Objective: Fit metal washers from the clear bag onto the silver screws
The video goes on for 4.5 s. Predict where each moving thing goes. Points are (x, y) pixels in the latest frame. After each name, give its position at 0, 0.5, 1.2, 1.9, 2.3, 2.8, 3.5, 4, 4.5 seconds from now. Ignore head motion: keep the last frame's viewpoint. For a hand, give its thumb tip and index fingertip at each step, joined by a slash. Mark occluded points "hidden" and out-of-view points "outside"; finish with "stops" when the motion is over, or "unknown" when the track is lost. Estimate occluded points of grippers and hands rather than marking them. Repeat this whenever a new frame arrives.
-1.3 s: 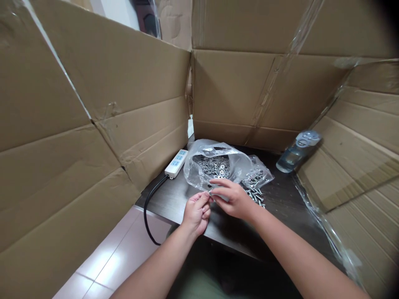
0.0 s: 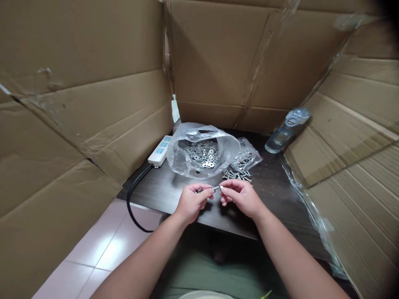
right hand: (223, 190)/(220, 188) (223, 192)/(220, 187) (219, 192)/(216, 190) (219, 194)/(216, 185) (218, 196)/(217, 189) (220, 195)/(219, 187) (220, 190)/(218, 197) (221, 190)/(217, 193) (218, 197)/(216, 190)

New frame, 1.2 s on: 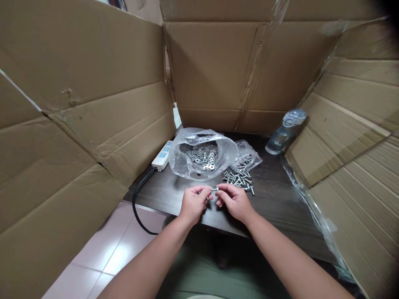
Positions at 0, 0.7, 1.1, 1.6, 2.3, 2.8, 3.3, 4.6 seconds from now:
right hand: (217, 192)/(215, 190) (217, 194)/(215, 186) (216, 195)/(216, 190) (218, 195)/(218, 187) (218, 190)/(217, 197) (219, 190)/(216, 193) (216, 196)/(215, 190) (220, 188)/(217, 198)

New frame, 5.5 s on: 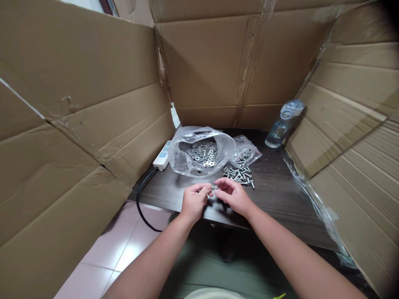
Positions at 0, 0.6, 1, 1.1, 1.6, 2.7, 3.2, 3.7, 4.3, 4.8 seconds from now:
silver screw: (213, 188) (213, 188) (213, 189) (213, 189) (214, 188) (216, 192) (218, 194) (216, 191) (201, 180) (197, 172)
left hand: (211, 186)/(213, 187) (213, 186)/(214, 190) (213, 186)/(214, 191) (213, 186)/(214, 191) (213, 186)/(214, 190) (217, 193)/(220, 191) (219, 201)/(224, 191) (218, 194)/(222, 192) (202, 180)/(204, 181) (200, 182)/(205, 183)
right hand: (215, 189)/(215, 187) (215, 186)/(216, 194) (214, 186)/(215, 193) (216, 182)/(218, 195) (217, 181)/(216, 192) (216, 185)/(218, 200) (217, 190)/(223, 198) (216, 184)/(220, 196) (222, 178)/(220, 190) (216, 188)/(215, 194)

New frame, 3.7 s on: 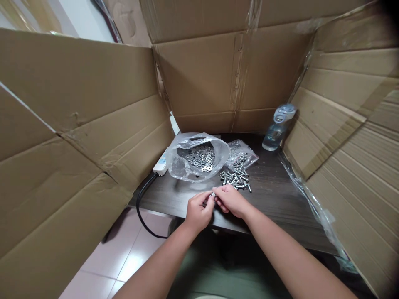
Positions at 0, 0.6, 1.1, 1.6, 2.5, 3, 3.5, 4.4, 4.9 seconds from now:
silver screw: (213, 195) (199, 185) (196, 177) stops
silver screw: hidden hidden (198, 197) (203, 199) (198, 197) (194, 189) (194, 189) (196, 192) (186, 193)
left hand: (213, 198)/(217, 195) (200, 184)/(202, 186) (197, 186)/(201, 187) (200, 187)/(208, 187) (197, 195)/(197, 204) (191, 189)/(195, 192) (192, 188)/(195, 191) (194, 191)/(196, 190) (184, 192)/(187, 194)
right hand: (212, 188)/(216, 200) (218, 182)/(217, 194) (211, 192)/(211, 198) (208, 204)/(201, 198) (206, 198)/(196, 199) (212, 171)/(208, 171) unknown

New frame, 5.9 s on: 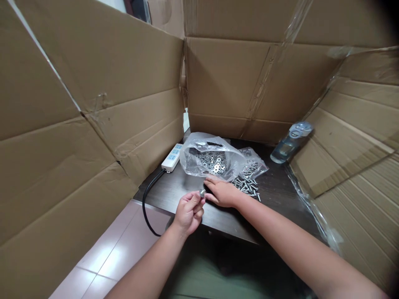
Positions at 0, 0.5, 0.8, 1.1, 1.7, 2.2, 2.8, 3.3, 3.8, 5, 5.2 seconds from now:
silver screw: (202, 193) (204, 190) (205, 191) (205, 190) (205, 188) (207, 189) (222, 197) (222, 198) stops
left hand: (199, 194)/(202, 196) (203, 191)/(204, 191) (204, 191)/(205, 188) (204, 190)/(206, 187) (204, 190)/(207, 189) (207, 191)/(207, 188) (220, 197)/(219, 195) (222, 199)/(222, 196) (222, 198)/(221, 196) (222, 202)/(219, 196) (223, 202)/(220, 197)
right hand: (205, 196)/(204, 182) (221, 176)/(217, 179) (219, 172)/(215, 172) (218, 173)/(215, 172) unknown

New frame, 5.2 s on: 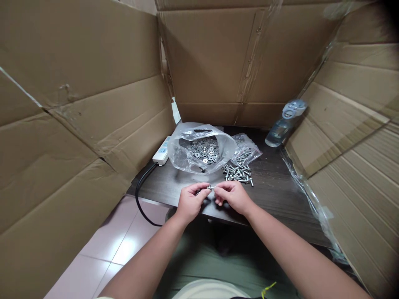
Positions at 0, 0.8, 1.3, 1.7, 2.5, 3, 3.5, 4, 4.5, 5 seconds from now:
right hand: (215, 189)/(215, 194) (216, 187)/(214, 195) (218, 181)/(214, 189) (217, 183)/(214, 190) (219, 180)/(215, 189) (213, 192)/(213, 185) (213, 189)/(214, 193) (214, 186)/(217, 197) (219, 180)/(219, 194) (218, 184)/(216, 188)

